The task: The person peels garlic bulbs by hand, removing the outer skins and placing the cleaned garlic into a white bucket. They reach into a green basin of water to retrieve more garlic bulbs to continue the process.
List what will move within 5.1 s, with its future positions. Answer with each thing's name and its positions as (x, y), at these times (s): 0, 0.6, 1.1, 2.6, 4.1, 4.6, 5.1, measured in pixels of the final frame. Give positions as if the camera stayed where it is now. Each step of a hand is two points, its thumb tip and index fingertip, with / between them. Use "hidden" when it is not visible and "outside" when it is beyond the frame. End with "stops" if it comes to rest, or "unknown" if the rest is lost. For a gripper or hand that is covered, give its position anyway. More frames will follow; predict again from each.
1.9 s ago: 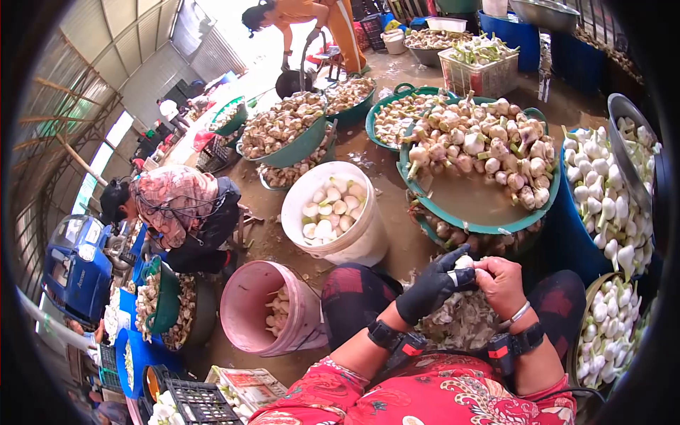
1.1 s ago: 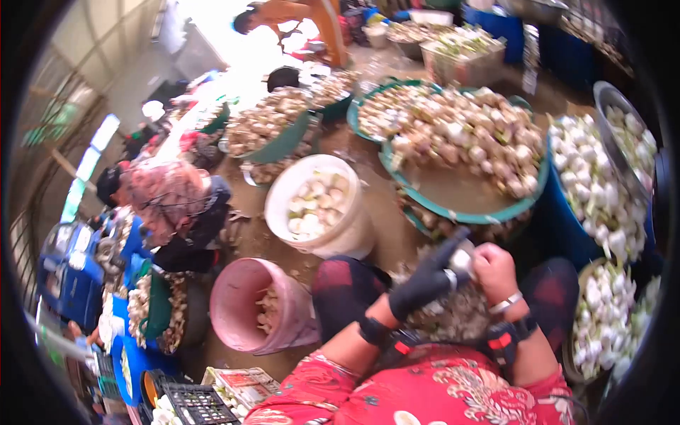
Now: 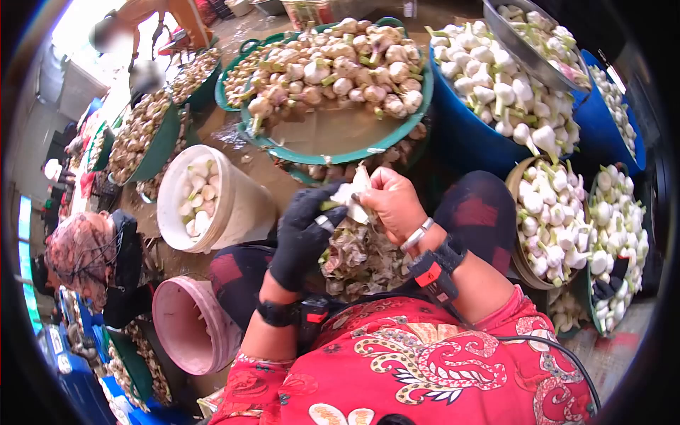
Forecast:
garlic bulb: (346, 199) (204, 185) hidden hidden hidden hidden hidden
garlic bulb: hidden hidden hidden (351, 167) (347, 191) (338, 189) (325, 185)
left hand: (336, 209)/(337, 188) (207, 184)/(211, 171) (288, 98)/(294, 93) (333, 168)/(339, 163) (330, 186)/(328, 162) (333, 182)/(332, 159) (322, 195)/(324, 180)
right hand: (356, 197)/(367, 192) (347, 178)/(355, 188) (364, 168)/(356, 164) (356, 160)/(344, 156) (351, 179)/(335, 184) (348, 166)/(334, 174) (355, 154)/(350, 154)

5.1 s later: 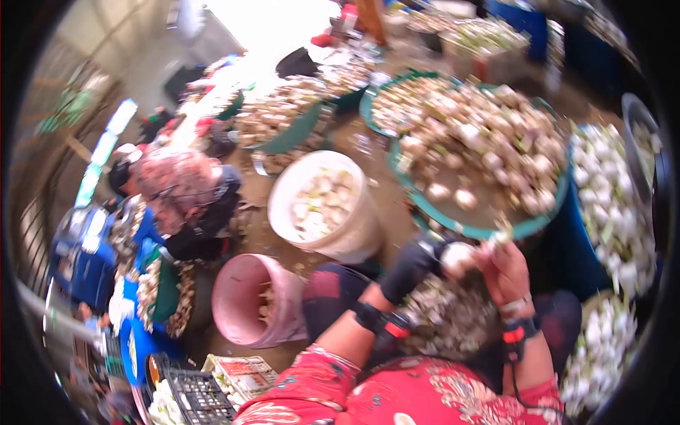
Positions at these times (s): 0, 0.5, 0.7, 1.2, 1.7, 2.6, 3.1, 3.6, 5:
garlic bulb: (458, 259) (433, 235) hidden hidden hidden hidden hidden hidden hidden
garlic bulb: (464, 199) (464, 199) (464, 199) (471, 199) (488, 245) (492, 250) (472, 280) (480, 274) hidden
garlic bulb: (438, 192) (438, 192) (438, 192) (438, 192) (438, 192) (438, 192) (438, 192) (438, 192) (478, 210)
left hand: (451, 266)/(458, 254) (423, 241)/(426, 228) (345, 186)/(345, 174) (455, 200)/(463, 194) (468, 234)/(474, 232) (469, 241)/(476, 236) (462, 256)/(471, 244) (470, 262)/(474, 253) (476, 197)/(478, 200)
right hand: (494, 247)/(490, 243) (473, 273)/(475, 276) (483, 257)/(478, 256) (489, 249)/(496, 221) (478, 257)/(486, 228) (488, 252)/(488, 236) (480, 262)/(460, 271) (482, 253)/(471, 248) (480, 246)/(491, 226)

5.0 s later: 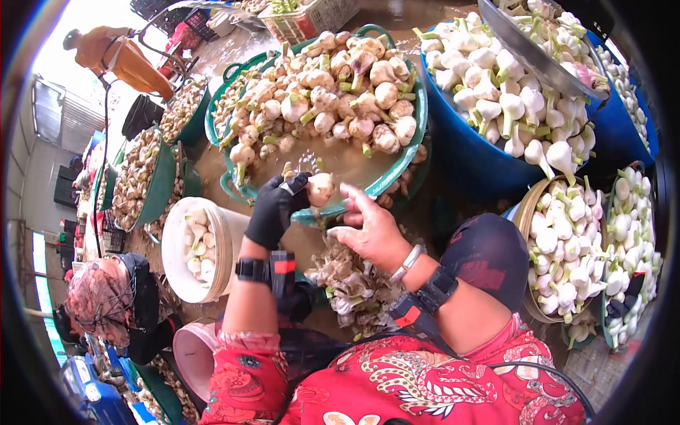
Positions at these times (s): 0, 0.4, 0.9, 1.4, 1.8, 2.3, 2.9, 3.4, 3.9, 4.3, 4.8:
garlic bulb: (320, 189) (329, 247) (338, 248) (334, 286) (337, 279) (294, 257) hidden hidden hidden hidden hidden
garlic bulb: hidden hidden hidden hidden hidden hidden hidden hidden (346, 212) (342, 232) (343, 232)
left hand: (302, 182)/(310, 181) (304, 232)/(314, 232) (316, 238)/(325, 236) (321, 263)/(321, 253) (317, 259)/(325, 246) (271, 246)/(291, 236) (241, 259)/(246, 250) (323, 182)/(318, 171) (328, 221)/(332, 206) (323, 245)/(325, 236) (320, 240)/(328, 229)
right hand: (333, 233)/(339, 201) (330, 244)/(327, 215) (340, 233)/(333, 213) (338, 256)/(321, 276) (337, 243)/(330, 241) (333, 276)/(337, 262) (346, 235)/(338, 224) (349, 255)/(342, 248) (338, 232)/(346, 193) (338, 240)/(337, 218) (345, 229)/(338, 216)

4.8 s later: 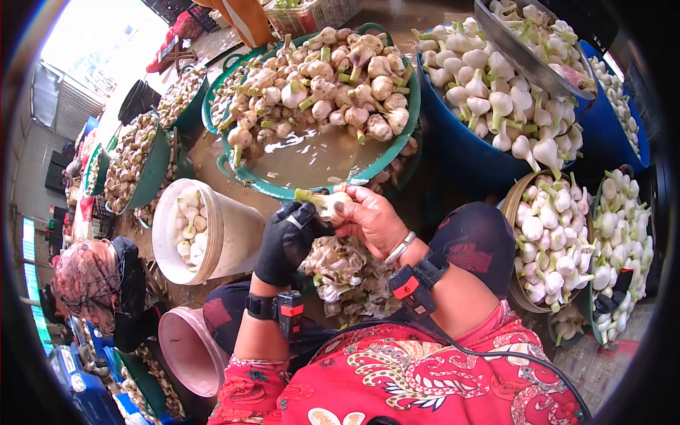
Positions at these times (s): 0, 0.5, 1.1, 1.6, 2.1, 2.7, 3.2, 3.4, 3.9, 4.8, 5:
garlic bulb: (336, 206) (338, 222) (331, 237) (322, 254) (316, 251) (307, 265) (279, 233) (274, 231) (249, 229) hidden hidden
garlic bulb: hidden hidden hidden hidden hidden hidden hidden hidden hidden (341, 108) (349, 179)
left hand: (314, 211)/(322, 203) (318, 226)/(324, 217) (316, 250)/(322, 243) (297, 245)/(298, 235) (272, 256)/(282, 232) (278, 275)/(285, 275) (288, 240)/(277, 218) (276, 243)/(271, 224) (230, 243)/(236, 232) (350, 112)/(348, 111) (338, 190)/(338, 171)
right hand: (338, 203)/(332, 192) (343, 197)/(329, 211) (334, 231)/(325, 224) (321, 255)/(311, 252) (312, 247)/(308, 253) (304, 245)/(296, 260) (303, 250)/(286, 232) (310, 240)/(300, 219) (324, 225)/(322, 215) (371, 175)/(376, 155) (341, 201)/(353, 157)

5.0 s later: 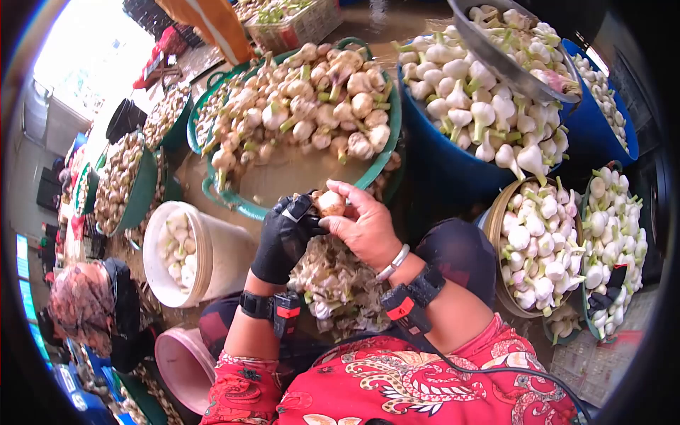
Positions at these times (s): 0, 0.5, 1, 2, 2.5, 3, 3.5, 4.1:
garlic bulb: (330, 204) (310, 237) (316, 237) (317, 283) (318, 262) (314, 270) (307, 257) (262, 246)
left hand: (320, 215)/(319, 196) (277, 238)/(292, 236) (286, 244)/(298, 241) (289, 270)/(293, 254) (298, 272)/(299, 247) (287, 270)/(291, 256) (293, 274)/(289, 247) (241, 252)/(250, 247)
right hand: (323, 226)/(333, 182) (310, 236)/(305, 222) (317, 234)/(307, 227) (305, 258)/(297, 270) (314, 232)/(314, 254) (307, 262)/(309, 271) (300, 252)/(301, 255) (362, 197)/(346, 196)

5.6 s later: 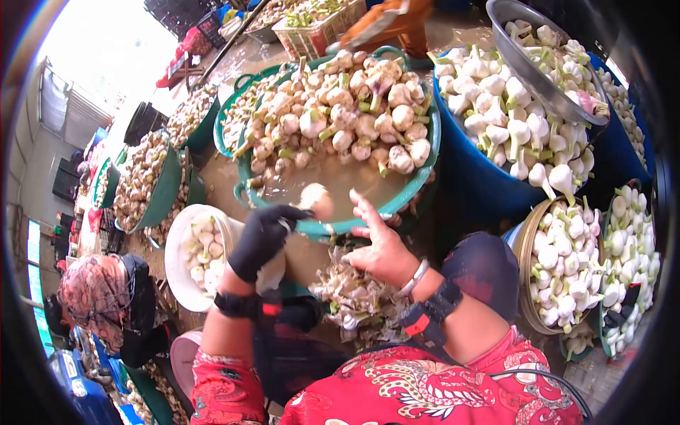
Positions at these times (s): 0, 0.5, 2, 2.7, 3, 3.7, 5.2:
garlic bulb: (316, 201) (355, 264) (354, 296) (299, 253) (329, 274) (321, 269) (311, 280)
left hand: (292, 224)/(303, 217) (322, 258)/(327, 240) (330, 274)/(337, 263) (287, 260)/(290, 244) (303, 271)/(307, 257) (298, 265)/(301, 255) (295, 285)/(297, 270)
right hand: (348, 255)/(351, 201) (345, 282)/(347, 249) (354, 279)/(341, 300) (366, 302)/(357, 298) (348, 278)/(342, 262) (364, 271)/(373, 271) (390, 276)/(396, 272)

